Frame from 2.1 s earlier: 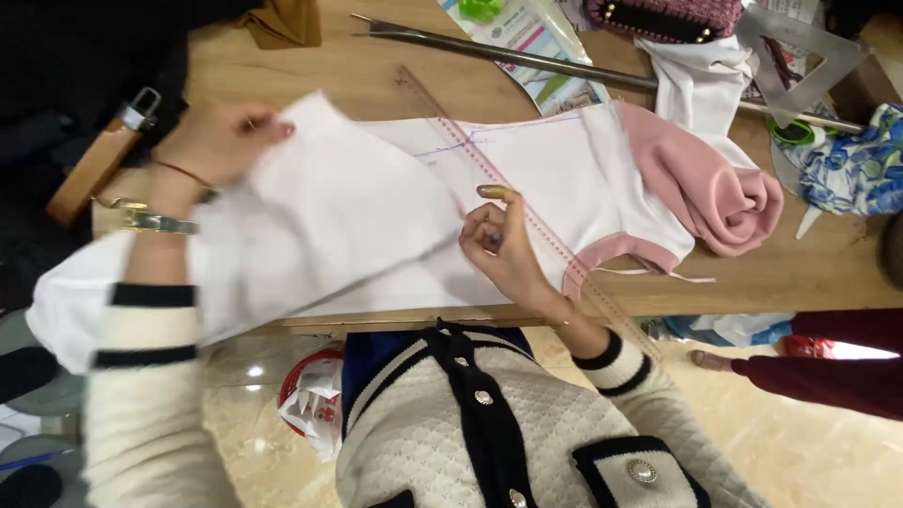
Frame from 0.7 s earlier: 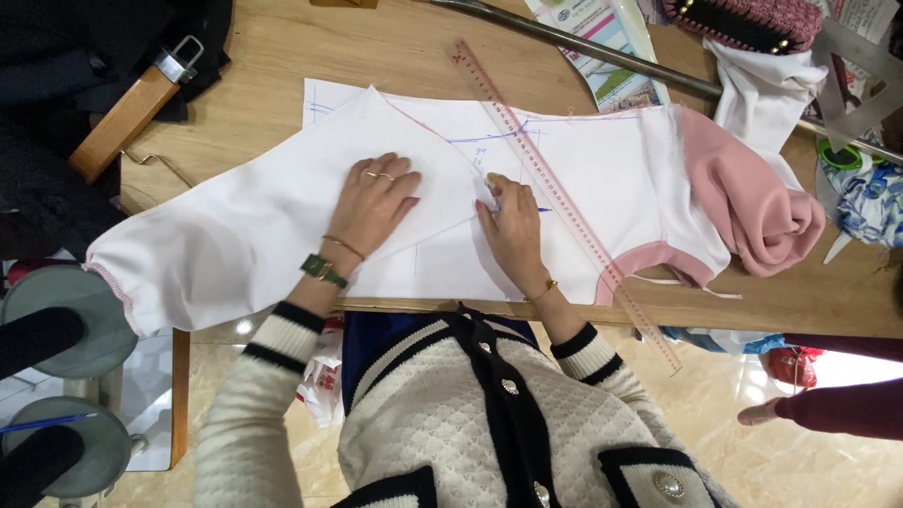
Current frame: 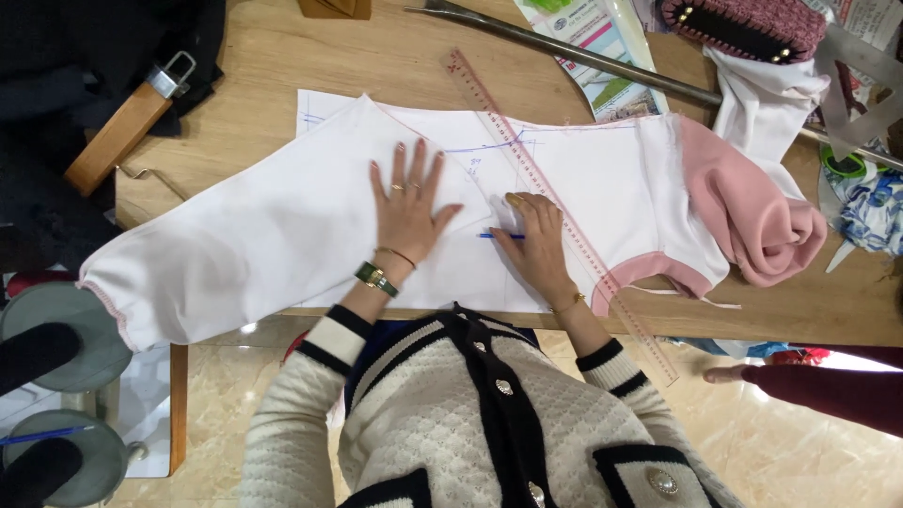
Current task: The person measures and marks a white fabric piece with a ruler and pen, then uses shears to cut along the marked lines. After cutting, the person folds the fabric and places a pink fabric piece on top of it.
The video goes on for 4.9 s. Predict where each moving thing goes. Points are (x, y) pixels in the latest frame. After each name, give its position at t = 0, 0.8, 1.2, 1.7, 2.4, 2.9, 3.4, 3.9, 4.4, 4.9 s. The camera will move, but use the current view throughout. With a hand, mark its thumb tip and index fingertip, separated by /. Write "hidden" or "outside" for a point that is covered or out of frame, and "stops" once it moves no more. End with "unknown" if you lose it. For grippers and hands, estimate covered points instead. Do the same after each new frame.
clear ruler with red markings: (560, 214) (558, 215) (566, 205) (558, 197) (556, 202) (567, 211) (736, 209) (753, 148) (753, 127) (756, 128)
left hand: (462, 204)/(441, 153) (441, 199)/(425, 159) (408, 157)/(389, 112) (432, 189)/(411, 151) (400, 178)/(363, 139) (464, 246)/(450, 201) (465, 241)/(454, 201) (526, 230)/(511, 188) (564, 191)/(547, 153) (637, 207)/(622, 169)
right hand: (491, 229)/(507, 196) (555, 233)/(566, 214) (562, 228)/(577, 208) (472, 182)/(476, 155) (493, 122)/(504, 96) (562, 224)/(595, 196) (722, 194)/(782, 183) (719, 137)/(755, 105) (701, 126)/(761, 82) (715, 118)/(770, 82)

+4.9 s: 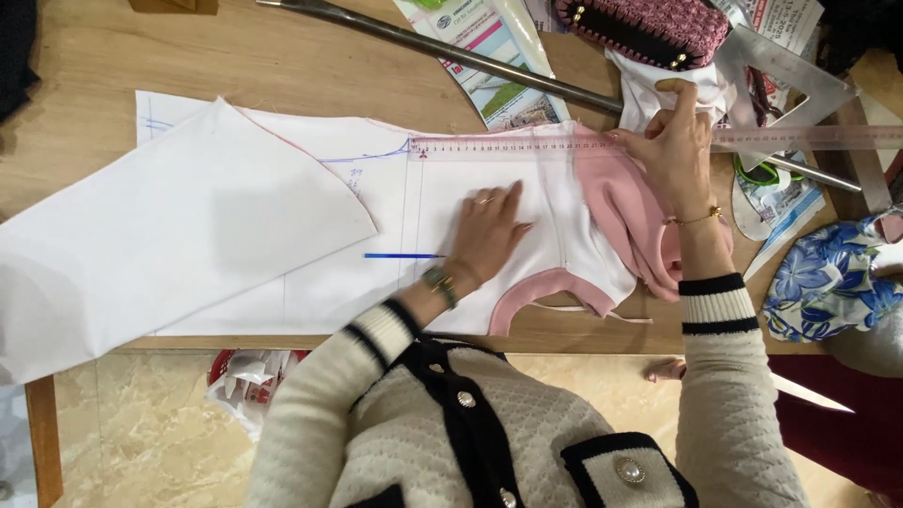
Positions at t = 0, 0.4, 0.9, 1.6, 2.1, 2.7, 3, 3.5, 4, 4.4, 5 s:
clear ruler with red markings: (653, 141) (652, 142) (647, 139) (648, 142) (647, 144) (650, 144) (619, 146) (619, 146) (398, 247) (375, 291) (344, 281)
left hand: (533, 223)/(519, 182) (564, 207)/(550, 159) (562, 210)/(553, 161) (562, 212)/(554, 162) (562, 212)/(555, 162) (561, 214)/(555, 163) (520, 260)/(531, 235) (326, 299)/(330, 285) (262, 259)/(235, 216) (270, 186)/(274, 200) (306, 191)/(247, 140)
right hand: (607, 131)/(657, 94) (598, 135)/(645, 98) (590, 135)/(642, 95) (591, 136)/(638, 98) (592, 138)/(638, 99) (592, 137)/(638, 100) (575, 184)/(597, 183) (568, 166)/(581, 138) (391, 254)/(384, 235) (404, 320)/(406, 288) (383, 303)/(390, 275)

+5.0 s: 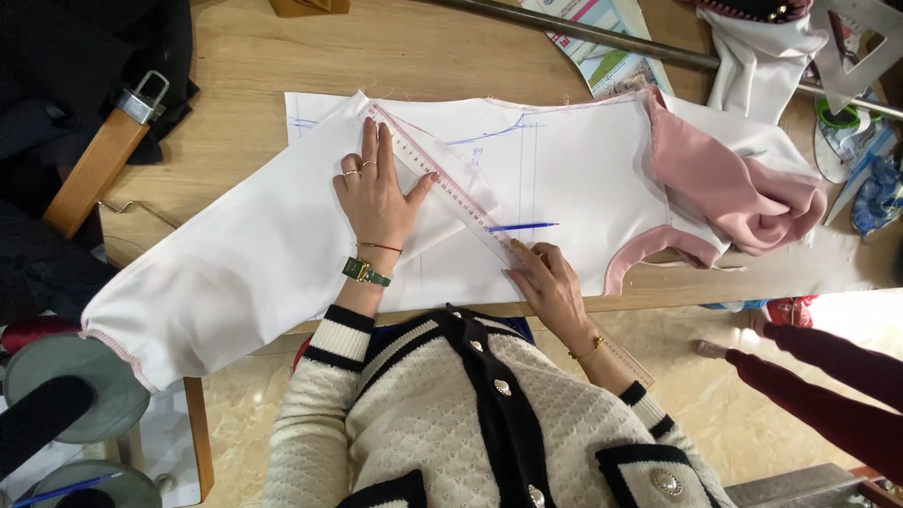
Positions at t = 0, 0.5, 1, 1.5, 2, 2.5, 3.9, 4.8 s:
clear ruler with red markings: (508, 246) (500, 240) (491, 234) (491, 234) (491, 234) (491, 234) (491, 234) (563, 205)
blue pen: (522, 226) (518, 228) (550, 216) (563, 194) (482, 162) (414, 116) (574, 257) (586, 214)
left hand: (435, 172)/(383, 128) (441, 180)/(381, 131) (451, 199)/(378, 129) (451, 196)/(378, 130) (449, 199)/(378, 131) (450, 196)/(379, 134) (455, 199)/(381, 133) (464, 228)/(425, 171)
right hand: (509, 271)/(515, 244) (533, 232)/(526, 222) (567, 218)/(559, 211) (557, 193)/(545, 184) (477, 165)/(466, 153) (414, 119)/(402, 104) (569, 254)/(561, 251) (568, 223)/(573, 189)

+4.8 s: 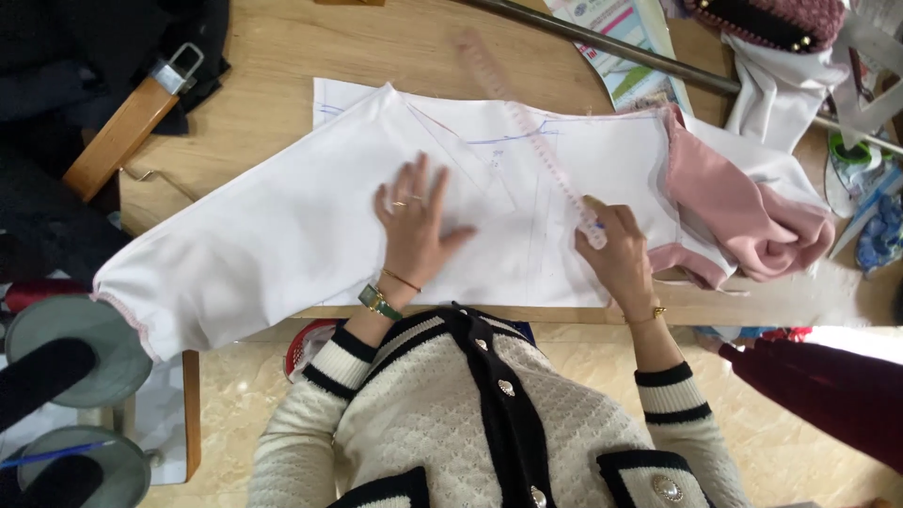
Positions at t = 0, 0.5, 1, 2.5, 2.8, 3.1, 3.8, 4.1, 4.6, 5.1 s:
white sleeve with pink cuff: (293, 226) (293, 226) (293, 226) (293, 226) (293, 226) (293, 226) (293, 226) (293, 226) (415, 254) (418, 242)
clear ruler with red markings: (581, 212) (488, 261) (472, 261) (468, 252) (468, 252) (468, 252) (489, 255) (554, 235) (661, 191) (595, 238)
blue pen: (598, 226) (522, 303) (524, 301) (438, 111) (426, 104) (443, 101) (503, 285) (567, 276) (687, 247) (613, 249)
left hand: (478, 228)/(445, 168) (446, 217)/(421, 170) (453, 216)/(418, 160) (454, 221)/(422, 167) (452, 223)/(421, 167) (452, 223)/(420, 169) (455, 249)/(444, 186) (433, 218)/(449, 196) (552, 316)/(561, 268) (271, 255)/(276, 258)
right hand: (579, 233)/(587, 200) (498, 302)/(505, 279) (517, 292)/(505, 280) (444, 103)/(431, 107) (423, 96)/(418, 104) (432, 93)/(429, 99) (489, 293)/(501, 249) (550, 269)/(564, 229) (666, 230)/(682, 194) (589, 243)/(579, 215)

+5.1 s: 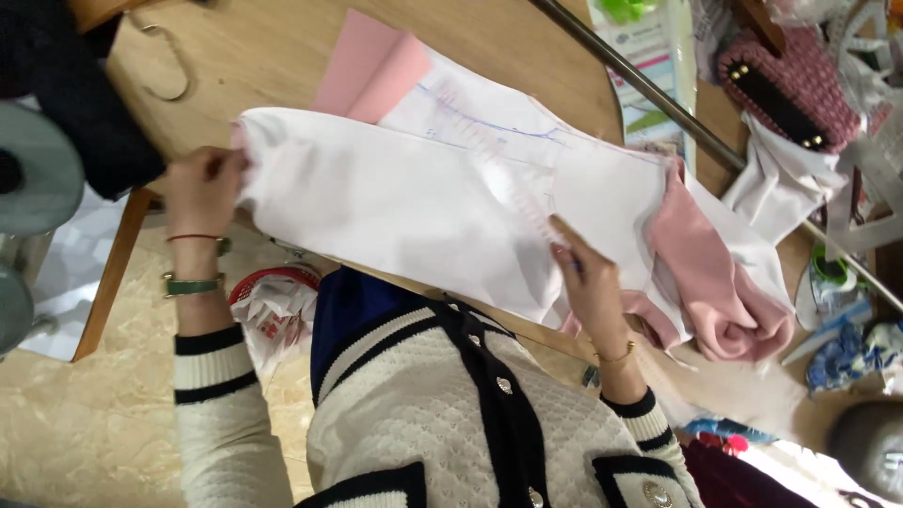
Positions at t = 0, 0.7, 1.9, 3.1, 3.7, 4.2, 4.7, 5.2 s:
white sleeve with pink cuff: (395, 205) (418, 217) (422, 220) (431, 249) (381, 219) (370, 213) (378, 211) (378, 211)
clear ruler with red markings: (562, 247) (533, 254) (537, 254) (555, 242) (497, 207) (453, 205) (452, 187) (460, 184)
blue pen: (576, 264) (535, 244) (540, 245) (550, 237) (513, 218) (463, 209) (472, 176) (596, 220)
left hand: (242, 154)/(247, 160) (295, 175)/(277, 165) (306, 186)/(300, 193) (364, 314)/(366, 274) (214, 129)/(172, 110) (191, 124)/(174, 111) (282, 159)/(245, 134) (299, 158)/(256, 123)
right hand: (555, 251)/(555, 220) (503, 232)/(510, 206) (502, 235)/(518, 212) (529, 223)/(544, 185) (490, 198)/(495, 154) (441, 196)/(440, 148) (421, 195)/(434, 145) (555, 222)/(590, 184)

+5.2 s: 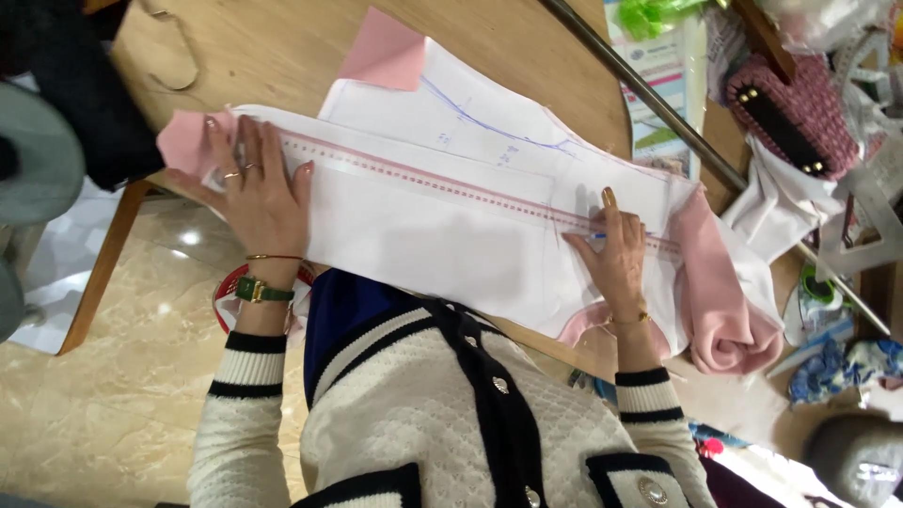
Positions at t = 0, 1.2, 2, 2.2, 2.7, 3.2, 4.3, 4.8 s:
clear ruler with red markings: (473, 193) (465, 194) (459, 192) (461, 192) (464, 198) (467, 195) (466, 196) (457, 203)
blue pen: (604, 234) (385, 138) (436, 160) (446, 172) (445, 174) (443, 169) (445, 164) (292, 118)
left hand: (312, 161)/(268, 121) (338, 175)/(286, 135) (236, 91)/(233, 117) (240, 104)/(250, 118) (243, 117)/(243, 118) (239, 100)/(242, 108) (352, 165)/(267, 129) (348, 158)/(264, 127)
right hand: (562, 234)/(600, 199) (398, 127)/(381, 138) (381, 175)/(376, 167) (385, 192)/(385, 171) (388, 191)/(389, 164) (382, 178)/(384, 151) (384, 172)/(383, 154) (306, 110)/(291, 117)

